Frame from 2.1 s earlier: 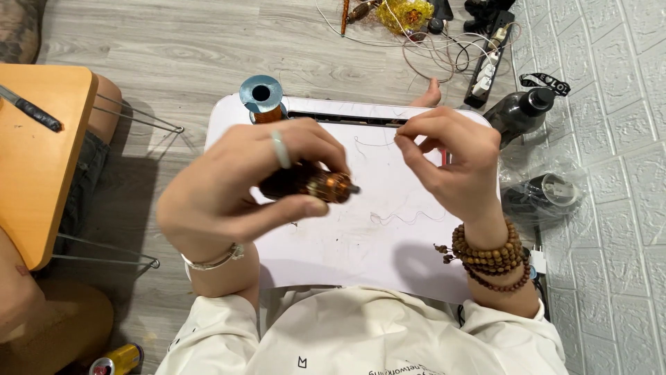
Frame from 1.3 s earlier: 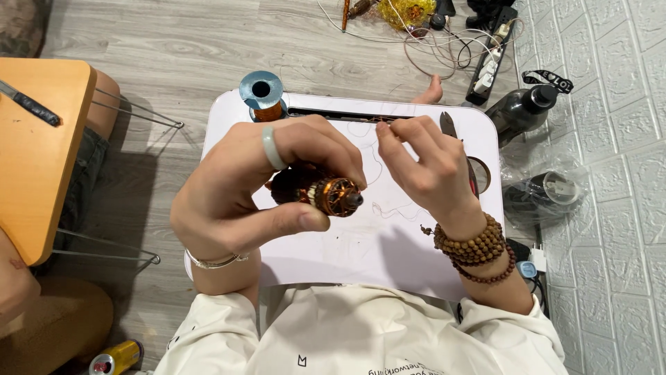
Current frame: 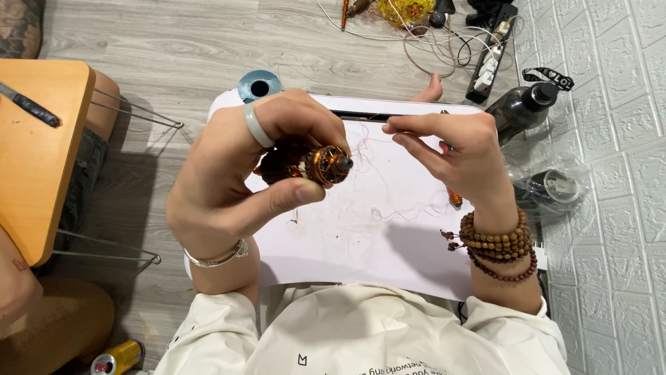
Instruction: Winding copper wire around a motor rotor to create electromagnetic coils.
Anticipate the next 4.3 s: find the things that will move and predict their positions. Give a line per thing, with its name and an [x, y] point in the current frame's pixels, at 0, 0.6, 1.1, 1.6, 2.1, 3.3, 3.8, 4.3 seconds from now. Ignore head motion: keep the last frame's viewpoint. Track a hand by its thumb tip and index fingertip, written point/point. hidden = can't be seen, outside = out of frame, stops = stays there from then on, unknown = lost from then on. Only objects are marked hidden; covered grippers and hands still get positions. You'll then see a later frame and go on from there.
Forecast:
copper-wound motor rotor: [308, 165] [319, 162] [330, 152] [337, 155] [334, 175] [337, 148] [361, 159] [367, 145]
thin copper wire strand: [369, 158] [367, 186] [366, 193] [374, 204] [387, 203] [411, 170] [398, 220] [394, 220]
left hand: [326, 198]/[334, 150] [337, 189]/[347, 139] [347, 172]/[356, 130] [352, 178]/[364, 136] [350, 197]/[367, 159] [361, 163]/[356, 129] [385, 176]/[384, 144] [380, 159]/[395, 121]
right hand: [395, 140]/[391, 128] [377, 163]/[382, 143] [396, 162]/[380, 148] [380, 164]/[388, 168] [393, 133]/[392, 136] [451, 98]/[470, 68] [401, 163]/[403, 148] [398, 166]/[399, 159]

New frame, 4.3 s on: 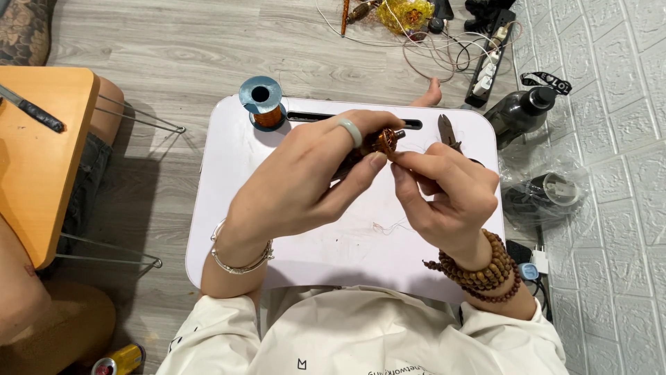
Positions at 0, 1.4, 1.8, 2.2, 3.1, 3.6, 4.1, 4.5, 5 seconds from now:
copper-wound motor rotor: [366, 149] [364, 160] [365, 161] [378, 157] [377, 146] [379, 145] [384, 170] [391, 185] [386, 190]
thin copper wire strand: [393, 223] [396, 222] [393, 222] [395, 222] [394, 225] [395, 223] [404, 212] [412, 207] [424, 213]
left hand: [378, 162]/[393, 126] [372, 172]/[385, 152] [376, 176]/[386, 149] [388, 172]/[395, 144] [385, 159]/[389, 143] [388, 161]/[384, 130] [391, 181]/[375, 175] [395, 193]/[382, 183] [398, 207]/[391, 174]
right hand: [397, 170]/[398, 163] [398, 174]/[395, 170] [397, 175]/[396, 170] [408, 171]/[408, 165] [407, 166]/[406, 158] [412, 163]/[407, 156] [413, 162]/[410, 155] [415, 171]/[412, 163] [411, 170]/[410, 169]

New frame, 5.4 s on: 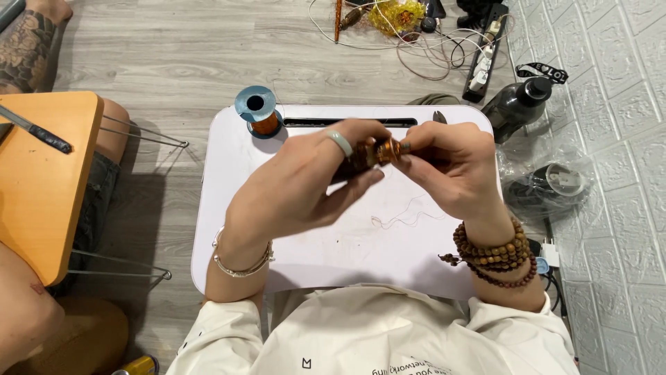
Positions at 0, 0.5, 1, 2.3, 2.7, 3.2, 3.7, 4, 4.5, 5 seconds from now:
copper-wound motor rotor: [366, 156] [361, 142] [366, 139] [362, 147] [360, 148] [367, 156] [370, 171] [369, 165] [363, 167] [360, 173]
thin copper wire strand: [406, 217] [404, 234] [407, 240] hidden hidden hidden [408, 242] [409, 243] [408, 227] [406, 226]
left hand: [378, 174]/[380, 134] [371, 161]/[375, 120] [372, 159]/[378, 117] [377, 162]/[358, 146] [377, 169]/[355, 157] [377, 173]/[372, 156] [382, 183]/[369, 172] [381, 181]/[362, 175] [376, 184]/[369, 164] [376, 191]/[379, 157]
right hand: [396, 163]/[397, 156] [394, 164]/[392, 162] [397, 159]/[389, 155] [398, 163]/[389, 157] [400, 158]/[389, 156] [403, 162]/[396, 155] [403, 153]/[392, 155] [400, 154]/[392, 155] [397, 147]/[389, 144] [395, 150]/[386, 156]

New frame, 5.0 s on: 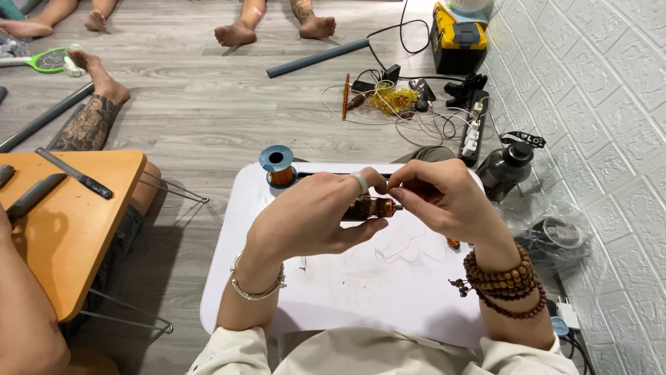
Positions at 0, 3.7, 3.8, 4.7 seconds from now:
copper-wound motor rotor: [364, 208] [359, 203] [360, 202] [352, 185]
thin copper wire strand: [406, 250] [399, 251] [399, 251] [388, 250]
left hand: [378, 224]/[380, 194] [374, 220]/[375, 194] [376, 217]/[376, 192] [374, 199]/[367, 169]

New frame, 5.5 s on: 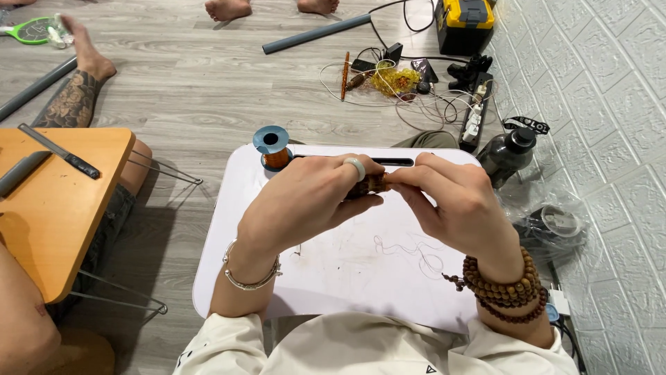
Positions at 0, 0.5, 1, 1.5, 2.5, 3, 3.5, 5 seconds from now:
copper-wound motor rotor: [365, 185] [367, 190] [365, 200] [366, 200] [354, 165] [356, 177] [358, 196] [359, 219]
thin copper wire strand: [412, 250] [406, 244] [401, 242] [403, 241] [405, 261] [403, 246] [402, 246] [414, 251]
left hand: [374, 198]/[367, 179] [375, 204]/[361, 190] [376, 217]/[364, 196] [373, 219]/[384, 183] [365, 182]/[368, 154] [362, 189]/[362, 172] [363, 213]/[363, 198] [374, 232]/[375, 204]
right hand: [395, 186]/[391, 178] [394, 181]/[391, 174] [394, 189]/[391, 181] [389, 184]/[385, 175] [385, 181]/[386, 177] [386, 179]/[387, 174] [384, 184]/[384, 180] [384, 194]/[383, 190]

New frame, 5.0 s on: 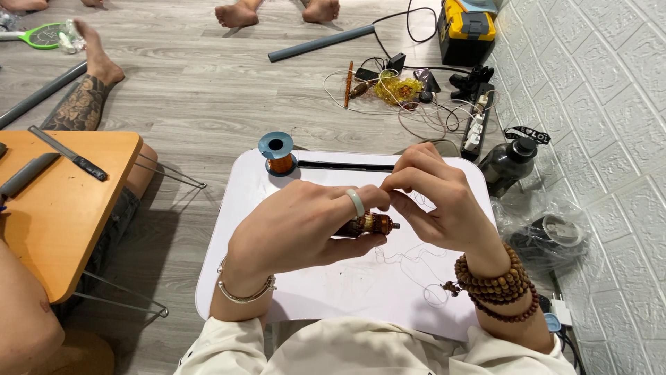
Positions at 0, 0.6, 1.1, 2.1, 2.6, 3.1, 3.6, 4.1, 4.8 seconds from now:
copper-wound motor rotor: [362, 224] [333, 192] [329, 183] [343, 190] [340, 186] [338, 186] [338, 187] [338, 190] [338, 194]
thin copper wire strand: [416, 256] [410, 253] [412, 251] [412, 242] [411, 235] [418, 240] [415, 240] [395, 234] [390, 240]
left hand: [377, 237]/[378, 209] [361, 203]/[347, 172] [357, 196]/[346, 163] [371, 204]/[360, 171] [370, 197]/[359, 170] [368, 198]/[357, 171] [370, 198]/[356, 170] [368, 202]/[356, 172] [365, 209]/[357, 175]
right hand: [386, 199]/[386, 196] [391, 200]/[376, 163] [397, 192]/[390, 177] [394, 187]/[396, 175] [410, 179]/[411, 164] [415, 189]/[416, 164] [399, 209]/[405, 197] [391, 203]/[394, 194] [399, 215]/[404, 206]

